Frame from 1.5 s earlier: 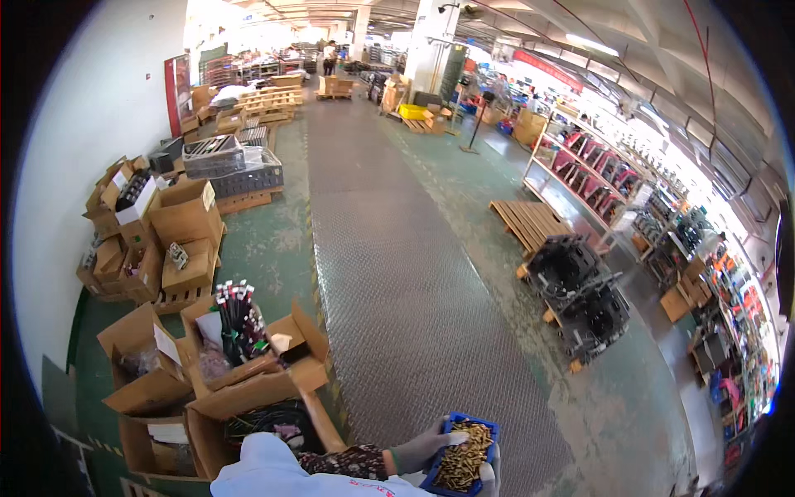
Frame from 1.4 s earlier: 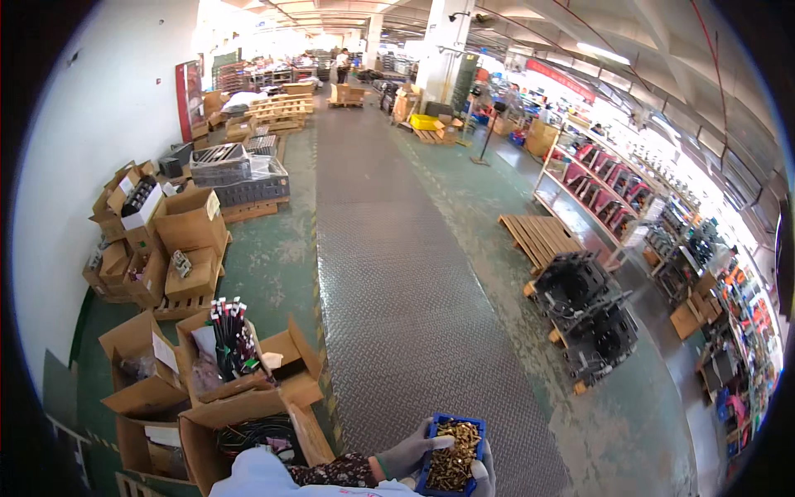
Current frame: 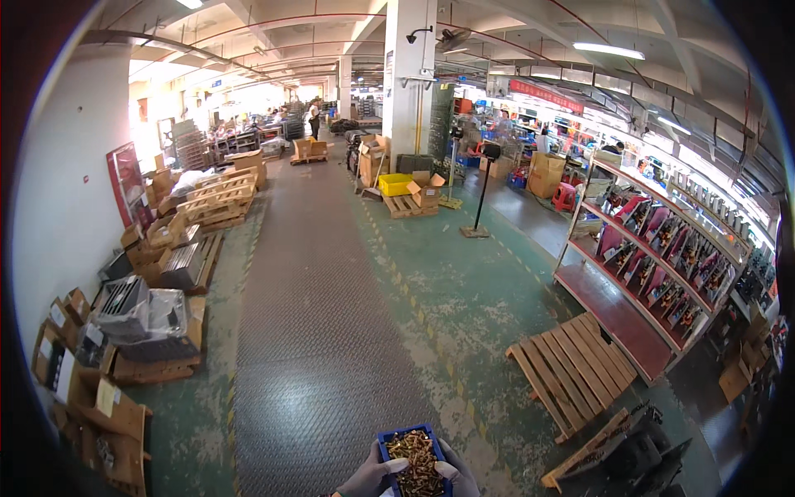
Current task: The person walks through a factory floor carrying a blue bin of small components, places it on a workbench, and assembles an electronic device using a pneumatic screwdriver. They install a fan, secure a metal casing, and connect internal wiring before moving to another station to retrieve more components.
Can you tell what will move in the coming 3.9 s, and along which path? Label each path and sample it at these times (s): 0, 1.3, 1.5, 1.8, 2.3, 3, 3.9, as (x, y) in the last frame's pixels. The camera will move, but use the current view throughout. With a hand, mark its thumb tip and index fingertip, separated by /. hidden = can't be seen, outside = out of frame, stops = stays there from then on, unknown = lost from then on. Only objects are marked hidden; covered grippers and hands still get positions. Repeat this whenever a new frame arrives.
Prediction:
blue bin of brass bolts: (414, 463) (509, 201) (523, 195) (536, 185) (556, 180) (589, 181) (626, 195)
left hand: (408, 458)/(397, 439) (507, 196)/(505, 202) (521, 190)/(521, 195) (534, 181)/(533, 185) (556, 176)/(555, 181) (588, 179)/(588, 184) (625, 193)/(625, 198)
right hand: (433, 463)/(437, 437) (518, 196)/(518, 201) (530, 193)/(531, 197) (543, 184)/(542, 188) (562, 179)/(562, 183) (592, 178)/(593, 183) (628, 192)/(629, 196)

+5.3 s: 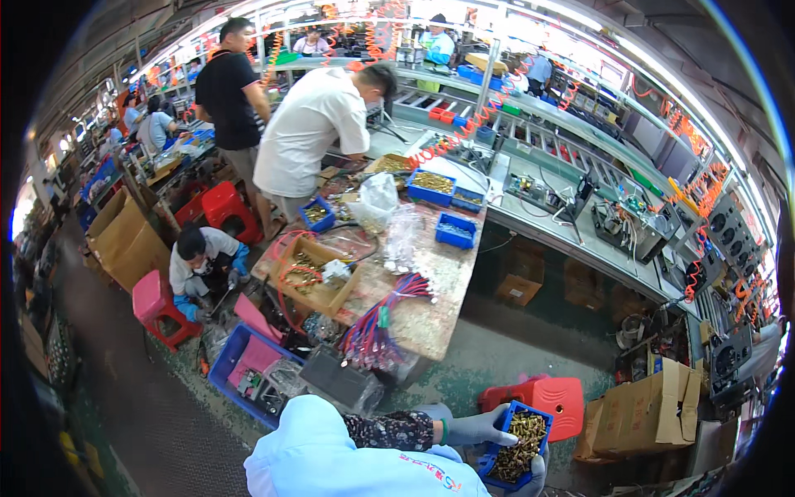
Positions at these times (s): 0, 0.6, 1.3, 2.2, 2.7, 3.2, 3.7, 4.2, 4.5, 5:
blue bin of brass bolts: (517, 447) (558, 292) (538, 204) (537, 189) (525, 200) (487, 194) (469, 196) (460, 206) (458, 211) (458, 214)
left hand: (518, 440)/(523, 414) (553, 298)/(546, 287) (526, 222)/(506, 220) (526, 207)/(507, 205) (518, 217)/(495, 221) (479, 211)/(461, 211) (452, 205)/(446, 206) (436, 220)/(431, 223) (433, 226)/(428, 229) (427, 227)/(421, 231)

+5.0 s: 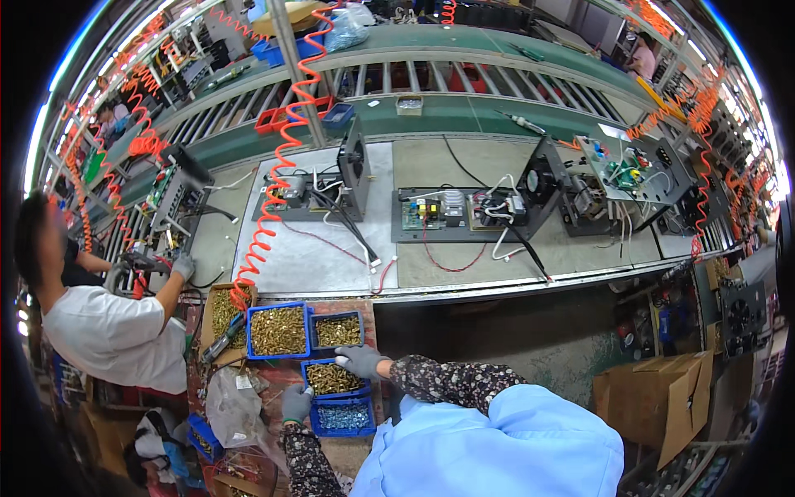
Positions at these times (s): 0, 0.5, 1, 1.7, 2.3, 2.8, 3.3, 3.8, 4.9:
left hand: (311, 389)/(308, 393) (303, 382)/(300, 388) (283, 377)/(282, 378) (581, 300)/(568, 291) (556, 272)/(533, 260) (556, 261)/(533, 264) (553, 263)/(536, 265) (560, 264)/(536, 262) (584, 261)/(576, 265)
right hand: (337, 360)/(339, 350) (410, 360)/(409, 346) (522, 390)/(522, 391) (585, 352)/(582, 355) (606, 344)/(607, 343) (629, 249)/(631, 251) (621, 234)/(625, 235) (625, 234)/(629, 236) (637, 259)/(635, 257)

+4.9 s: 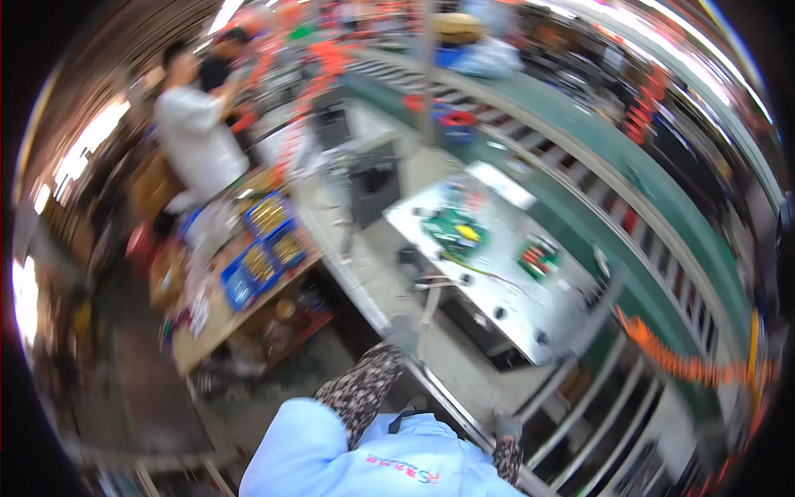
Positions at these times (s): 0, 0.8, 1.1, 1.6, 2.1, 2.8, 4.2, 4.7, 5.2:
gray metal casing with fan and coil: (598, 440) (598, 440) (598, 440) (667, 495) (644, 472) (589, 418) (587, 415) (587, 415) (592, 421)
white square pallet board: (626, 466) (626, 466) (635, 461) (631, 465) (622, 451) (600, 426) (638, 420) stops
left hand: (416, 331)/(406, 325) (532, 455)/(545, 434) outside/(601, 496) outside/(598, 491) (550, 484)/(572, 466) (501, 434)/(507, 402) (500, 418)/(501, 401) (501, 367)/(492, 365) (530, 353)/(523, 344)
right hand: (493, 416)/(501, 416) outside outside outside unknown

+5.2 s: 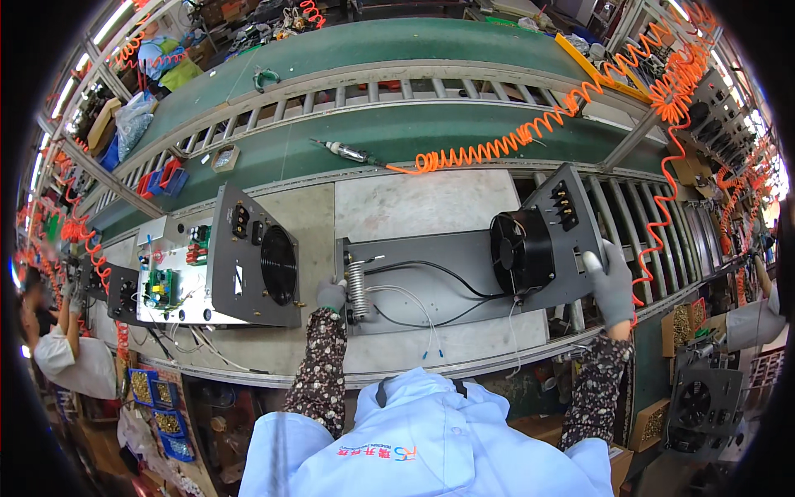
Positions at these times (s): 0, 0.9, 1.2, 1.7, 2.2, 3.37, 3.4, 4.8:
gray metal casing with fan and coil: (460, 276) (463, 290) (455, 287) (429, 279) (420, 277) (439, 267) (439, 267) (444, 301)
left hand: (345, 281)/(336, 280) (353, 339)/(345, 335) (365, 363)/(361, 362) (361, 361)/(356, 359) (373, 372)/(371, 374) (365, 357)/(367, 359) (364, 356)/(366, 359) (345, 367)/(336, 365)
right hand: (596, 254)/(602, 242) (576, 207)/(581, 198) (528, 164)/(528, 153) (504, 149)/(501, 139) (498, 304)/(504, 300) (520, 387)/(521, 386) (528, 383)/(529, 381) (537, 304)/(543, 295)

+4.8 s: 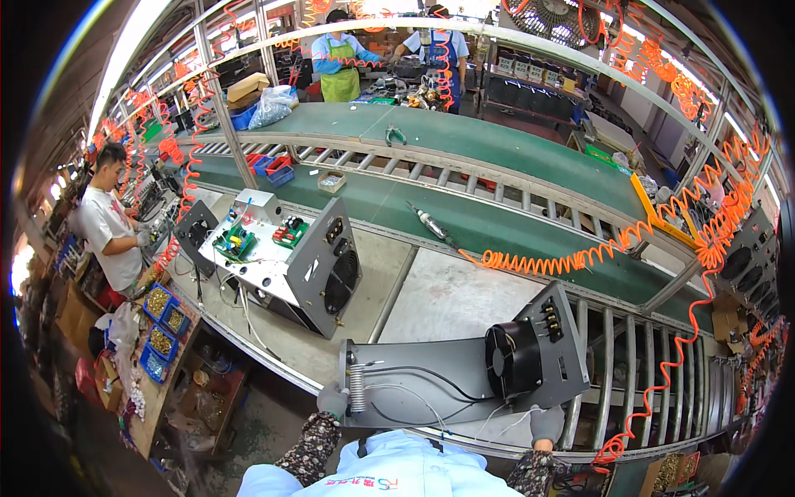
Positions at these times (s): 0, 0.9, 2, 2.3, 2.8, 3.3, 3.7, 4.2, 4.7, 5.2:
gray metal casing with fan and coil: (457, 376) (428, 377) (525, 347) (522, 335) (528, 366) (524, 368) (517, 348) hidden hidden hidden
left hand: (347, 390)/(339, 386) (327, 385)/(318, 388) (509, 302)/(492, 290) (524, 282)/(507, 278) (552, 282)/(535, 286) (549, 291)/(558, 272) (541, 266)/(544, 252) unknown
right hand: (536, 404)/(544, 399) (528, 362)/(531, 364) (539, 367)/(538, 369) (551, 399)/(549, 398) (516, 438)/(521, 436) outside outside outside unknown

